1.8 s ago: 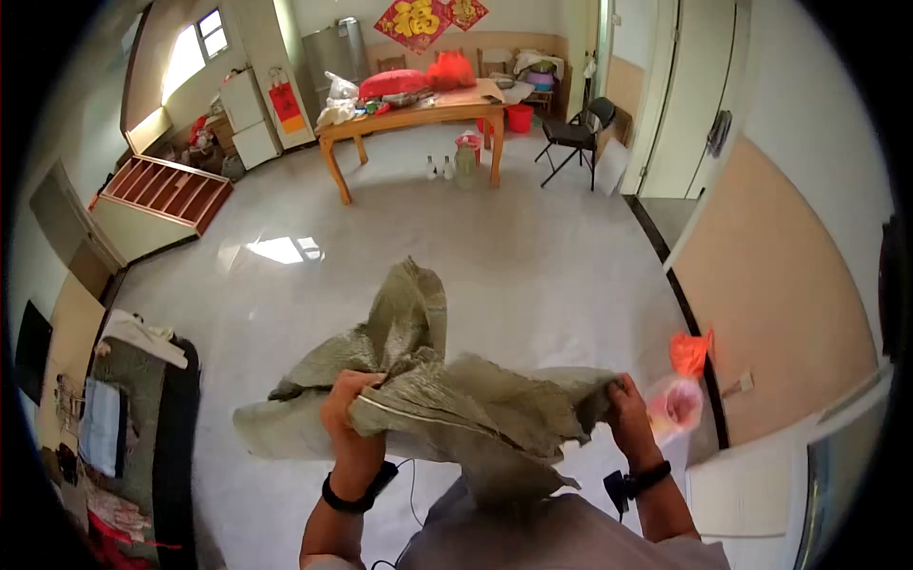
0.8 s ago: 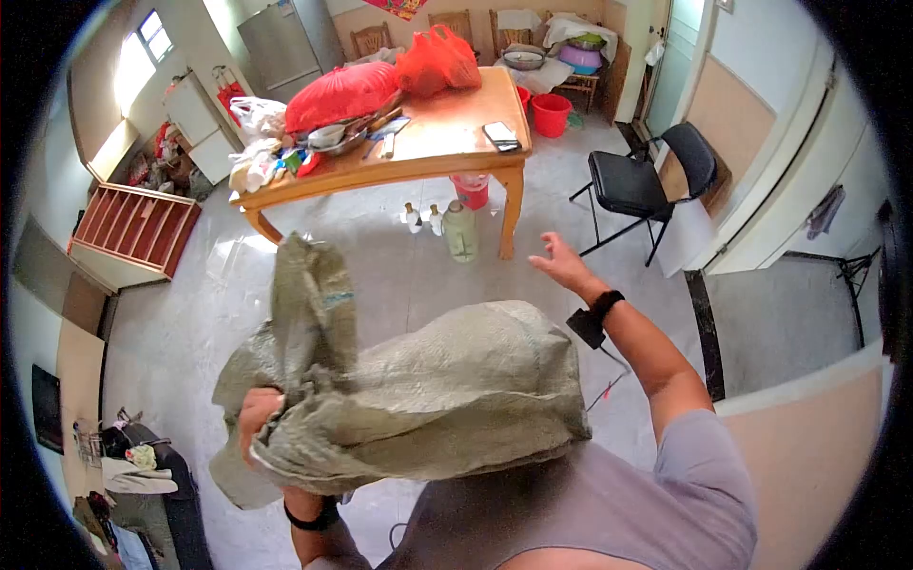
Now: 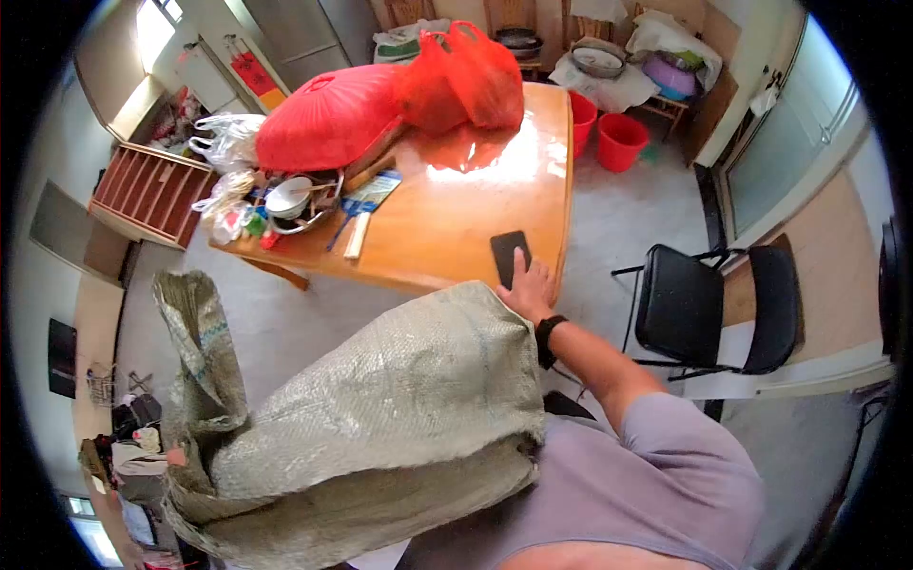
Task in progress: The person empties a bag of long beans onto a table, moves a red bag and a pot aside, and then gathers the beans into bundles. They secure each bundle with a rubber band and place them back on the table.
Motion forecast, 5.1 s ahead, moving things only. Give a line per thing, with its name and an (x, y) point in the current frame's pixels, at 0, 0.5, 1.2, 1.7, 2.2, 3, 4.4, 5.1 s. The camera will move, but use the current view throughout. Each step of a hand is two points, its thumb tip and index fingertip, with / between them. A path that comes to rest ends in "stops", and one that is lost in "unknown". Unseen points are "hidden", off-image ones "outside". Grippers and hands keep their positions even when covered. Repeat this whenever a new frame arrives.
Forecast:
gray-green woven sack: (357, 427) (440, 193) (509, 112) (489, 168) (504, 117) (498, 73) (433, 188) (454, 169)
black smartphone: (511, 258) (594, 196) (643, 126) (585, 64) (556, 77) (555, 0) (299, 83) (317, 79)
left hand: (162, 450)/(153, 451) (289, 156)/(280, 149) (453, 141)/(424, 84) (471, 295)/(482, 273) (531, 163)/(510, 182) (524, 15)/(498, 3) (534, 280)/(500, 289) (521, 275)/(493, 288)
right hand: (499, 285)/(521, 244) (604, 200)/(604, 191) (654, 119)/(644, 118) (600, 54)/(579, 55) (558, 68)/(555, 72) outside (305, 93)/(304, 71) (437, 123)/(414, 129)

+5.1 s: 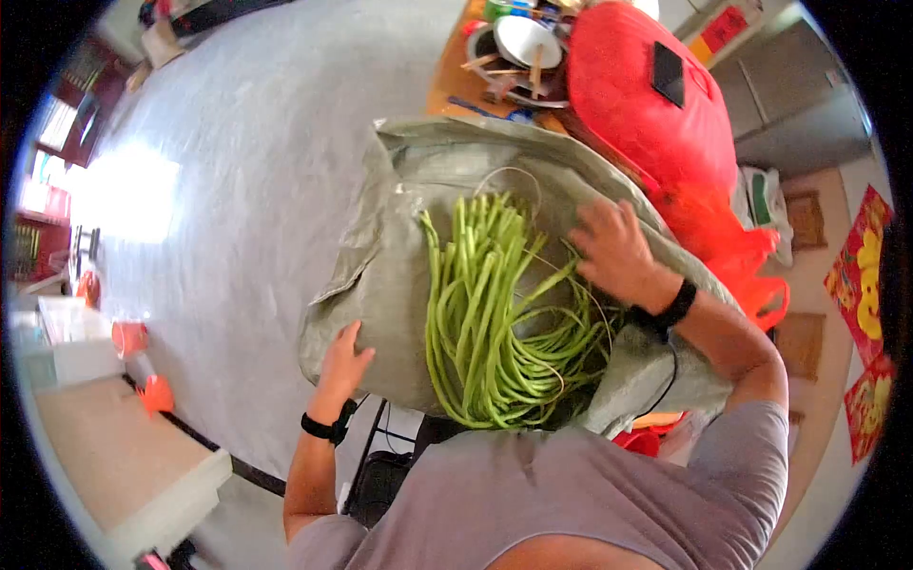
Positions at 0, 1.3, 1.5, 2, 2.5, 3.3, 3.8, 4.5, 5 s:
gray-green woven sack: (499, 285) (650, 340) (667, 361) (688, 365) (654, 369) (717, 422) (639, 350) (589, 321) (572, 312)
red plastic shopping bag: (720, 249) (729, 270) (743, 316) (770, 453) (636, 521) (612, 510) (615, 484) (569, 444) (555, 446)
left hand: (368, 355)/(358, 322) (683, 383)/(678, 350) (695, 376)/(685, 340) (739, 340)/(723, 316) (721, 357)/(715, 324) (696, 457)/(697, 434) (530, 424)/(514, 410) (445, 338)/(412, 316) (406, 338)/(381, 306)
right hand: (586, 261)/(576, 225) (759, 267)/(757, 279) (785, 302)/(776, 317) (793, 473)/(791, 464) (658, 541)/(647, 547) (633, 537)/(622, 537) (628, 496)/(617, 498) (591, 429)/(587, 431) (569, 429)/(571, 430)

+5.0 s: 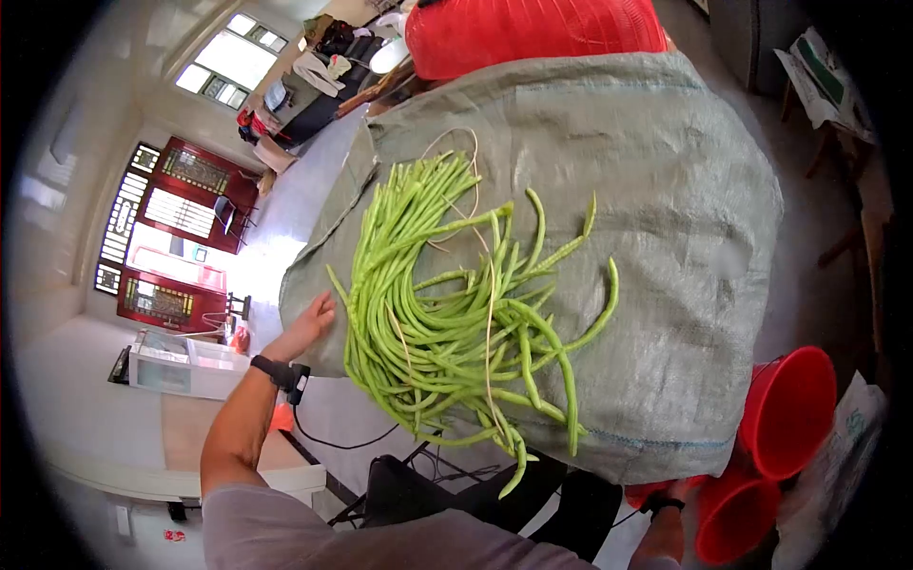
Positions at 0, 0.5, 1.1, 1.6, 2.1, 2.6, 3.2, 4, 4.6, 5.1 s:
gray-green woven sack: (542, 264) (521, 261) (492, 246) (489, 253) stops
red plastic shopping bag: (653, 492) (480, 464) stops
large bunch of long green beans: (449, 306) (449, 306) (449, 306) (449, 306) (423, 292) (393, 281) (359, 201) (418, 230) (418, 230) (412, 249)
thin beige string: (464, 150) (464, 150) (464, 150) (464, 150) (464, 150) (464, 150) (473, 145) (486, 140) (526, 11) (528, 159)
left hand: (333, 312)/(329, 293) (334, 275)/(336, 259) (314, 229)/(309, 197) (315, 279)/(323, 284) (337, 243)/(367, 253) (339, 229)/(368, 234) (301, 165)/(350, 154) (363, 264)/(353, 256) (367, 266)/(360, 256) (371, 278)/(374, 272)
right hand: (681, 466)/(685, 468) (699, 535)/(702, 532) (482, 491)/(497, 480) (322, 323)/(327, 277) (359, 245)/(410, 267) (342, 233)/(367, 232) (308, 164)/(359, 142) (473, 153)/(494, 156) (529, 50)/(541, 62) (461, 352)/(478, 365)

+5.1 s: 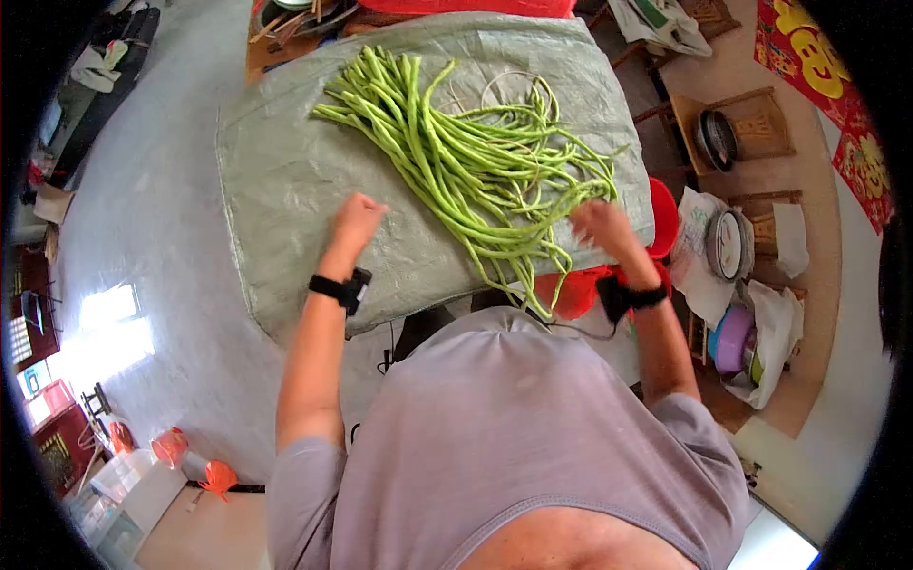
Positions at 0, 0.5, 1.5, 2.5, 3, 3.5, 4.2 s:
large bunch of long green beans: (464, 164) (477, 164) (480, 154) (455, 144) (404, 143) (384, 145) (384, 145)
small bundle of long green beans: hidden hidden hidden hidden hidden (332, 203) (363, 222)
left hand: (391, 210)/(374, 207) (496, 218)/(501, 219) (426, 218)/(426, 218) (252, 253)/(258, 255) (312, 197)/(332, 190) (275, 183)/(305, 155) (274, 199)/(286, 198)
right hand: (574, 213)/(575, 219) (543, 299)/(540, 284) (582, 293)/(586, 286) (424, 157)/(433, 141) (410, 172)/(420, 148) (395, 238)/(386, 218) (481, 213)/(474, 199)

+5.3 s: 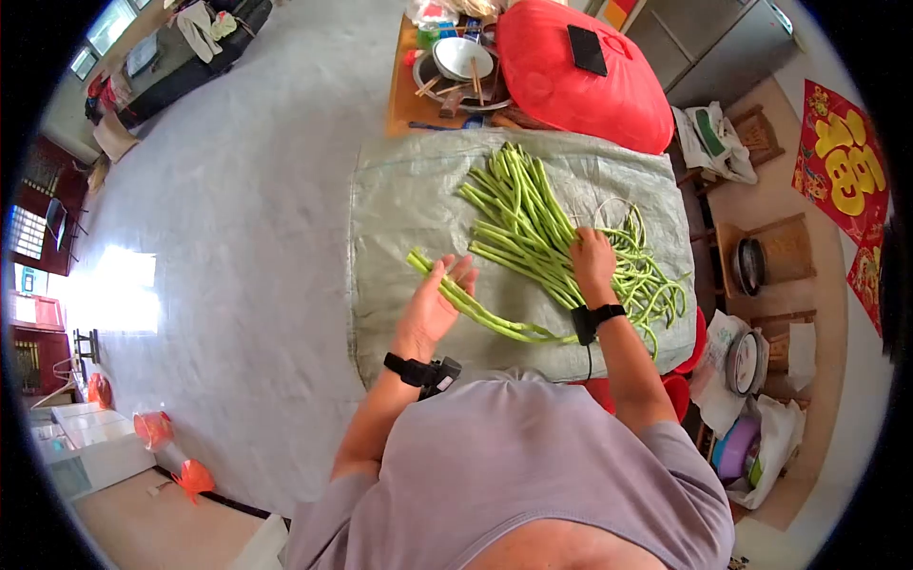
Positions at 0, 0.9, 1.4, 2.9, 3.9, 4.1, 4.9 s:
left hand: (438, 263)/(452, 259) (432, 263)/(447, 253) (396, 266)/(404, 271) (433, 270)/(450, 258) (399, 275)/(410, 281) (410, 274)/(418, 282) (411, 270)/(422, 277)
right hand: (578, 242)/(580, 233) (541, 330)/(537, 316) (645, 287)/(645, 270) (489, 308)/(485, 291) (528, 347)/(538, 325) (560, 348)/(569, 326) (538, 261)/(541, 255)

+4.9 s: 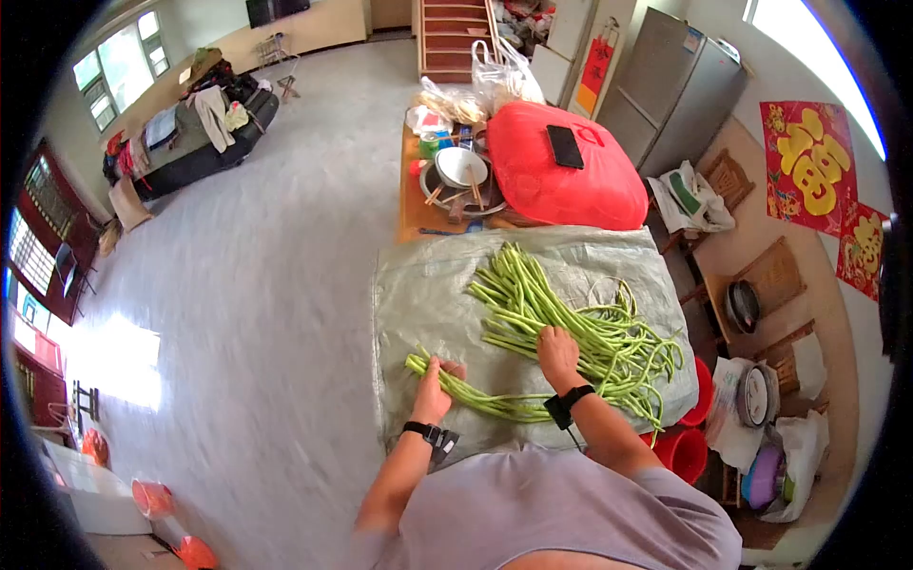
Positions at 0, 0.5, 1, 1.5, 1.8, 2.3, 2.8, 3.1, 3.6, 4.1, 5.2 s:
small bundle of long green beans: (492, 403) (492, 404) (478, 400) (472, 394) (487, 396) (497, 398) (493, 395) (483, 384) (489, 390) (484, 376) (487, 366)
left hand: (432, 359)/(442, 364) (435, 357)/(451, 361) (436, 356)/(447, 351) (437, 358)/(448, 356) (440, 356)/(448, 363) (445, 356)/(450, 363) (446, 354)/(453, 361) (444, 343)/(452, 350) (452, 345)/(456, 353) (444, 324)/(427, 319) (435, 189)/(440, 193)
right hand: (542, 341)/(545, 336) (644, 270)/(650, 263) (485, 360)/(483, 349) (470, 378)/(463, 366) (485, 354)/(478, 345) (493, 252)/(491, 257) (473, 327)/(472, 328) (468, 373)/(470, 338) (504, 368)/(503, 355) (482, 384)/(486, 372) (435, 387)/(438, 384)

